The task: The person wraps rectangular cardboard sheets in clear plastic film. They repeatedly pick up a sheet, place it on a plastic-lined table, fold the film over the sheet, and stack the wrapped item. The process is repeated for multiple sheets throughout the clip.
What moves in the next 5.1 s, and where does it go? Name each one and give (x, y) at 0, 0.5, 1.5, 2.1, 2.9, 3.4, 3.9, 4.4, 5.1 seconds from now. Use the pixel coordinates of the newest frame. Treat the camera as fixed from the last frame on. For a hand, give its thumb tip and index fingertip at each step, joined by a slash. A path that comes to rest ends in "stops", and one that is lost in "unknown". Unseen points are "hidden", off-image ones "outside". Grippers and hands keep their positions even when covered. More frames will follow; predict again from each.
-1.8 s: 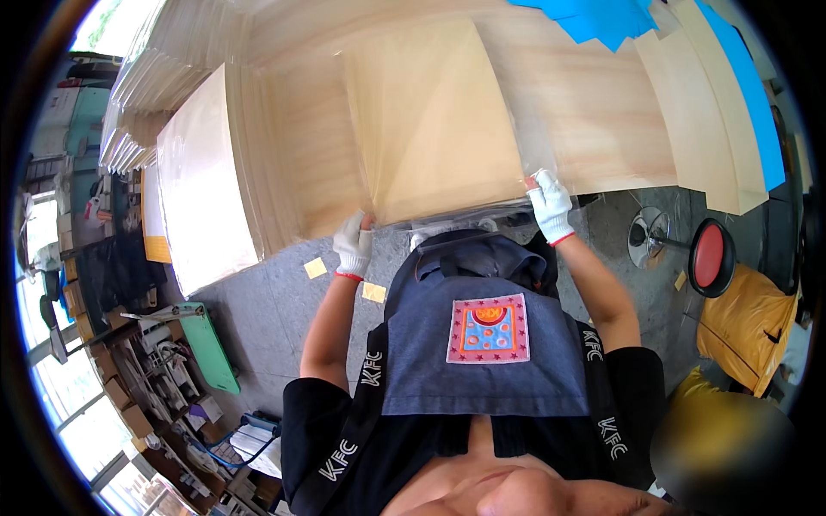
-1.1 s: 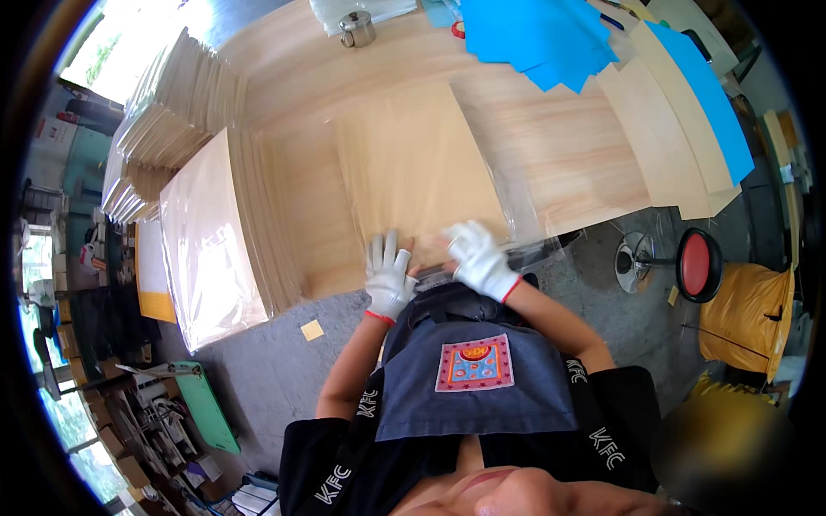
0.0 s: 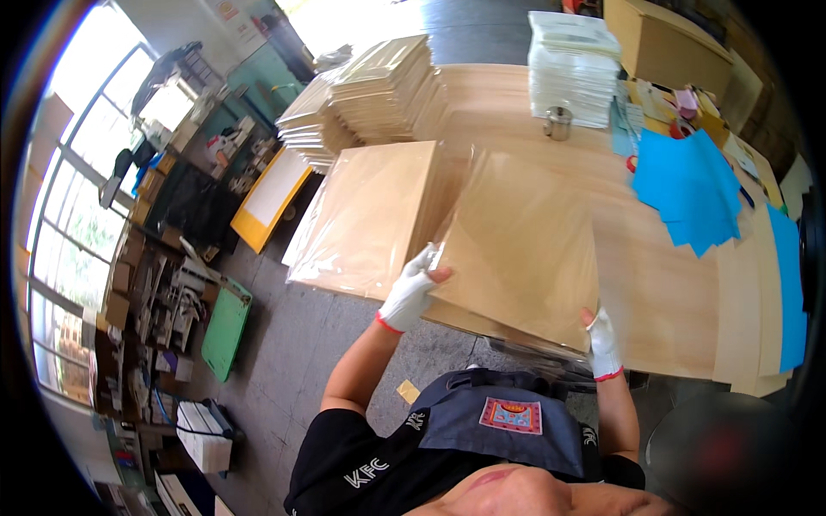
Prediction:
plastic-wrapped cardboard pack: (523, 245) (359, 216) (367, 214) stops
clear plastic bag: hidden (565, 291) (564, 278) (568, 280) (570, 278) (564, 283) (566, 267) (576, 236) (576, 236)
left hand: (443, 271)/(444, 245) (285, 253)/(291, 243) (528, 330)/(531, 302) (525, 329)/(528, 302) (524, 329)/(529, 302) (508, 258)/(488, 238) (524, 195)/(527, 194) (545, 317)/(561, 289) (544, 305)/(548, 300)
right hand: (584, 310)/(583, 297) (391, 261)/(416, 246) (561, 274)/(562, 249) (573, 214)/(580, 199) (594, 212)/(592, 211) (599, 225)/(594, 220) (651, 278)/(653, 258) (606, 351)/(625, 316) (588, 360)/(603, 349)

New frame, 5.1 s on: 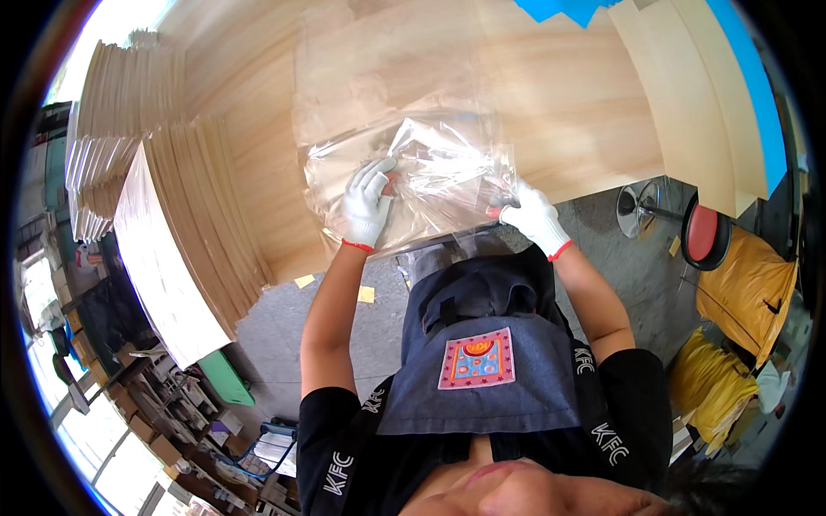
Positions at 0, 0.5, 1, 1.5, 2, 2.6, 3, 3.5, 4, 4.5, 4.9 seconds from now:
clear plastic bag: (410, 178) (405, 176) (478, 221) (644, 237) outside (389, 125) (378, 87) (381, 124) (380, 103) (352, 114) (373, 88)
left hand: (394, 182)/(394, 174) (398, 161)/(395, 156) (401, 174)/(405, 161) (409, 167)/(409, 161) (423, 184)/(422, 167) (268, 176)/(303, 151) (270, 111)/(244, 84) (330, 182)/(296, 156) (414, 177)/(413, 142) (412, 167)/(411, 150) (410, 169)/(409, 145)
right hand: (490, 211)/(505, 182) (490, 202)/(510, 192) (550, 175)/(557, 175) (790, 176)/(786, 176) unknown

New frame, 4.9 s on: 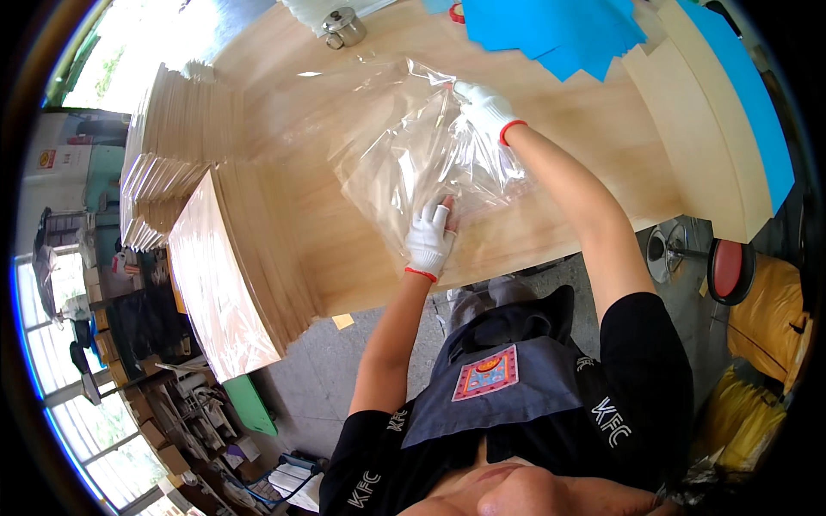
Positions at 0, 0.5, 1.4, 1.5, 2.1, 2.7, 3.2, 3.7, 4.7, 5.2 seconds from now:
clear plastic bag: (419, 148) (421, 148) (438, 173) (443, 176) (450, 201) (476, 188) stops
tall stack of cardboard sheets: (710, 123) (710, 123) (710, 123) (710, 123) (710, 123) (710, 123) (698, 131) (699, 148) (663, 167) (665, 164)
blue paper sheet: (751, 97) (751, 97) (751, 97) (751, 97) (751, 97) (751, 97) (751, 97) (751, 97) (751, 97) (751, 167)
left hand: (452, 222)/(451, 200) (439, 207)/(442, 195) (429, 181)/(429, 173) (429, 186)/(428, 178) (455, 250)/(451, 220) (452, 221)/(454, 176) (607, 57)/(598, 52) (612, 44)/(616, 40) (658, 84)/(667, 66) (688, 153)/(704, 145)
right hand: (463, 104)/(449, 89) (545, 203)/(539, 185) (520, 240)/(518, 226) (520, 237)/(519, 225) (575, 232)/(585, 231) (572, 231)/(575, 229) (727, 224)/(723, 213) (722, 262)/(717, 252) (697, 276)/(693, 268) (630, 326)/(628, 322)

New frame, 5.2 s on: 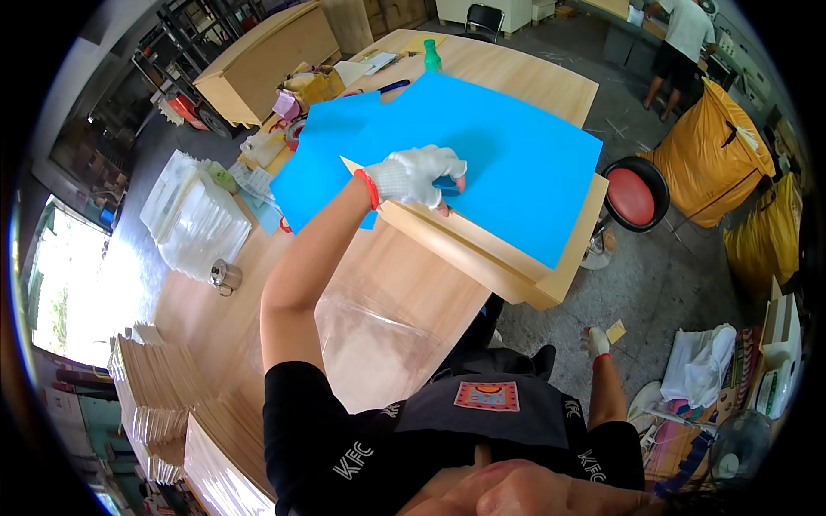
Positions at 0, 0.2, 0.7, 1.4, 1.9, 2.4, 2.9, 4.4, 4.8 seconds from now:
blue paper sheet: (497, 157) (491, 153) (318, 68) (357, 165) (337, 173) stops
bundle of tan cardboard sheets: hidden (479, 182) (479, 182) (479, 182) (479, 182) (479, 182) (480, 142) (500, 169) (501, 159)
left hand: (444, 214)/(455, 190) (441, 191)/(446, 180) (261, 102)/(257, 96) (303, 139)/(297, 131) (305, 175)/(285, 163) (467, 281)/(446, 251) (557, 254)/(497, 225) (506, 270)/(525, 233) (514, 260)/(535, 231)
right hand: (588, 328)/(584, 328) (575, 341)/(571, 341) (570, 354)/(567, 358) (574, 377)/(572, 380) (594, 342)/(599, 340) (572, 247)/(565, 227) (557, 258)/(553, 232) (572, 321)/(565, 281) (605, 306)/(589, 308)

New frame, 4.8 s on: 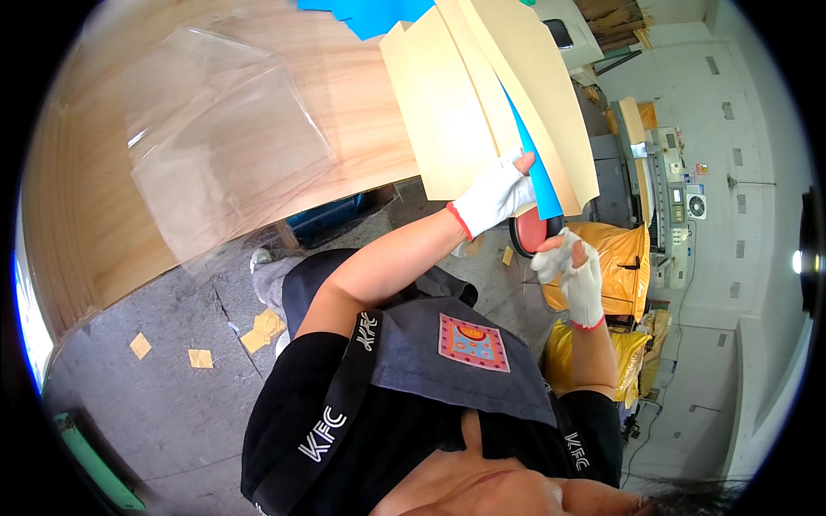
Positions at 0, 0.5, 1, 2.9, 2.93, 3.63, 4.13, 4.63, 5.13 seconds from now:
clear plastic bag: (230, 157) (230, 157) (230, 157) (221, 124) (221, 124) (220, 128) (212, 133) (214, 123) (200, 120)
bundle of tan cardboard sheets: (536, 97) (523, 93) (517, 89) (331, 294) (334, 294) (325, 289) (361, 252) (344, 237) (337, 238)
left hand: (529, 152)/(551, 151) (505, 122)/(493, 139) (446, 87)/(448, 112) (210, 192)/(213, 170) (210, 192)/(214, 169) (216, 177)/(221, 159) (203, 172)/(206, 152) (227, 154)/(225, 145) (191, 110)/(194, 111)
right hand: (582, 242)/(544, 243) (605, 207)/(560, 182) (592, 164)/(580, 151) (447, 343)/(425, 317) (448, 344)/(426, 318) (438, 339)/(415, 313) (448, 318)/(431, 296) (424, 309)/(411, 289) (419, 306)/(406, 286)

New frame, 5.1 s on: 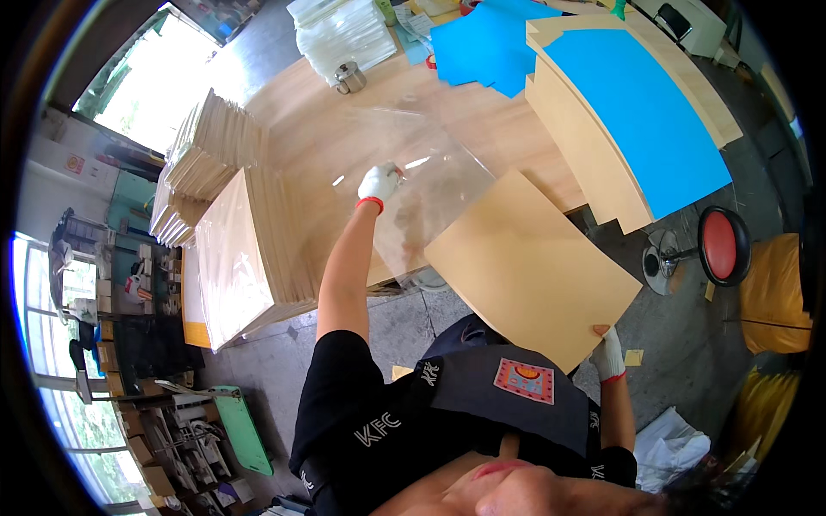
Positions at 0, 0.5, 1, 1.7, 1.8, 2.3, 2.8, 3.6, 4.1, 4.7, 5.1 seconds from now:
clear plastic bag: (407, 181) (351, 157) (379, 171) (401, 188) (403, 186) (402, 185) (408, 191) (396, 184) (399, 184) (386, 195) (380, 188)
bundle of tan cardboard sheets: (532, 268) (532, 267) (536, 264) (537, 265) (538, 264) (530, 261) (496, 269) (488, 244) (487, 244) (477, 251) (468, 248)
left hand: (396, 174)/(399, 175) (336, 184)/(339, 182) (384, 212)/(387, 208) (408, 229)/(407, 216) (408, 227)/(407, 213) (404, 218)/(407, 213) (379, 257)/(384, 239) (367, 259)/(367, 238) (379, 263)/(380, 254) (370, 285)/(368, 285) (378, 253)/(384, 251)
right hand: (597, 329)/(590, 311) (600, 324)/(593, 306) (607, 324)/(600, 306) (606, 320)/(598, 305) (608, 320)/(600, 303) (610, 317)/(602, 294) (579, 296)/(568, 278) (567, 280)/(555, 269) (562, 279)/(552, 266) (560, 281)/(547, 267) (544, 290)/(532, 275)

